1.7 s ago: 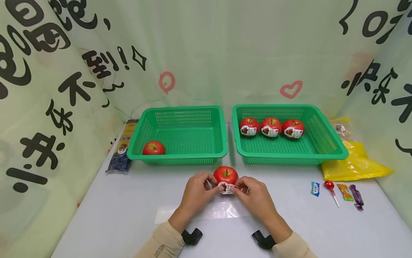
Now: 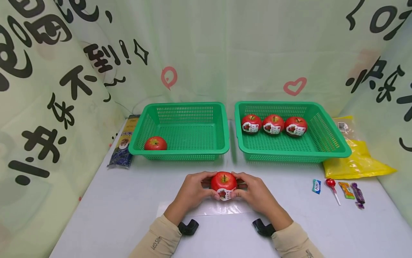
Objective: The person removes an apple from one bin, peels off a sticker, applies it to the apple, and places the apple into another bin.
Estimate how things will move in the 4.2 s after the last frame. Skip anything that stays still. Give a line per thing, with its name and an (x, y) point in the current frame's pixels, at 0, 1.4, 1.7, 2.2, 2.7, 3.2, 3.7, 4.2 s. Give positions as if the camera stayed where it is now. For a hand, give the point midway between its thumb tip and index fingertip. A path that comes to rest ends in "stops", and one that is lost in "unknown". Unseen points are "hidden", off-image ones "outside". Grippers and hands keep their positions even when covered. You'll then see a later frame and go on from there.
red apple: (223, 184) (223, 185) (223, 185) (223, 186) (223, 187) (226, 189) (241, 185) (277, 129)
white and red fruit sticker: (225, 194) (225, 195) (225, 194) (225, 195) (226, 196) (227, 198) (242, 196) (274, 138)
left hand: (225, 183) (226, 183) (226, 187) (226, 188) (224, 188) (225, 189) (235, 178) (252, 142)
right hand: (235, 184) (234, 186) (232, 184) (231, 186) (232, 188) (231, 187) (242, 182) (275, 129)

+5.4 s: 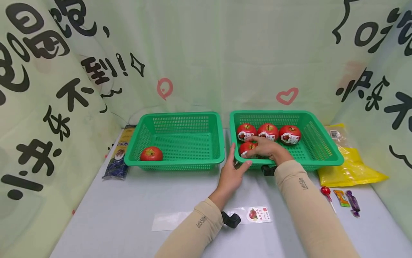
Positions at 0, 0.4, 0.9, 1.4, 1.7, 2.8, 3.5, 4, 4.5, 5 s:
red apple: (151, 155) (151, 155) (151, 155) (151, 155) (151, 155) (149, 154) (160, 144) (200, 156) (228, 180) (217, 185)
left hand: (247, 150) (245, 150) (223, 169) (148, 163) (140, 158) (143, 158) (142, 158) (140, 160) (178, 183) (193, 202)
right hand: (248, 148) (251, 139) (250, 156) (242, 183) (240, 185) (153, 148) (162, 142) (200, 153) (228, 175) (218, 179)

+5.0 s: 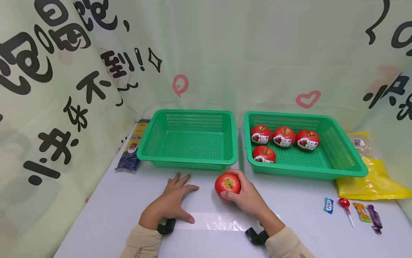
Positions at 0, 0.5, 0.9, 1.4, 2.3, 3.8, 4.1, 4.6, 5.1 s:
white and red fruit sticker: (263, 221) (263, 221) (263, 221) (256, 214) (259, 215) (237, 202) (232, 194) (229, 198) (228, 198)
left hand: (202, 202) (201, 201) (196, 198) (199, 198) (198, 198) (236, 202) (228, 194) (226, 200) (225, 200)
right hand: (229, 181) (229, 179) (244, 186) (250, 214) (257, 216) (239, 199) stops

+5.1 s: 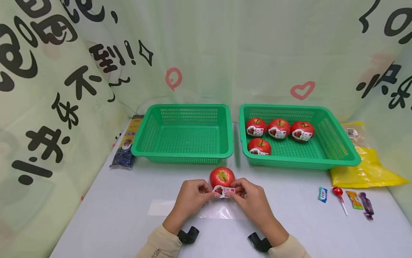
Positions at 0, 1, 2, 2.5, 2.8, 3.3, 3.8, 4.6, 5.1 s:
red apple: (222, 179) (222, 179) (221, 186) (222, 187) (221, 187) (222, 189) (222, 190) (228, 191) (255, 177)
white and red fruit sticker: (224, 191) (224, 190) (222, 196) (223, 198) (223, 197) (223, 198) (223, 199) (229, 201) (258, 190)
left hand: (221, 194) (220, 192) (221, 186) (224, 184) (223, 185) (223, 190) (224, 191) (226, 192) (239, 172)
right hand: (235, 190) (234, 182) (234, 186) (230, 185) (231, 187) (230, 190) (230, 192) (227, 189) (253, 172)

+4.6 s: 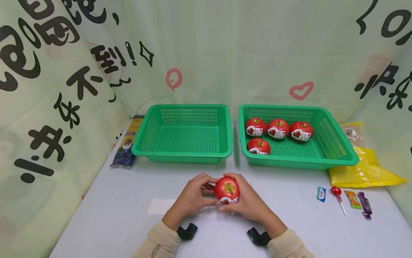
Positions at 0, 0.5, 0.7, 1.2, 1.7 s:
red apple: (227, 190) (254, 176) (269, 148) (284, 137) (281, 146)
white and red fruit sticker: (228, 201) (257, 189) (270, 161) (284, 141) (281, 152)
left hand: (225, 191) (238, 172) (254, 152) (256, 146) (256, 146)
right hand: (227, 189) (252, 172) (269, 147) (284, 134) (281, 143)

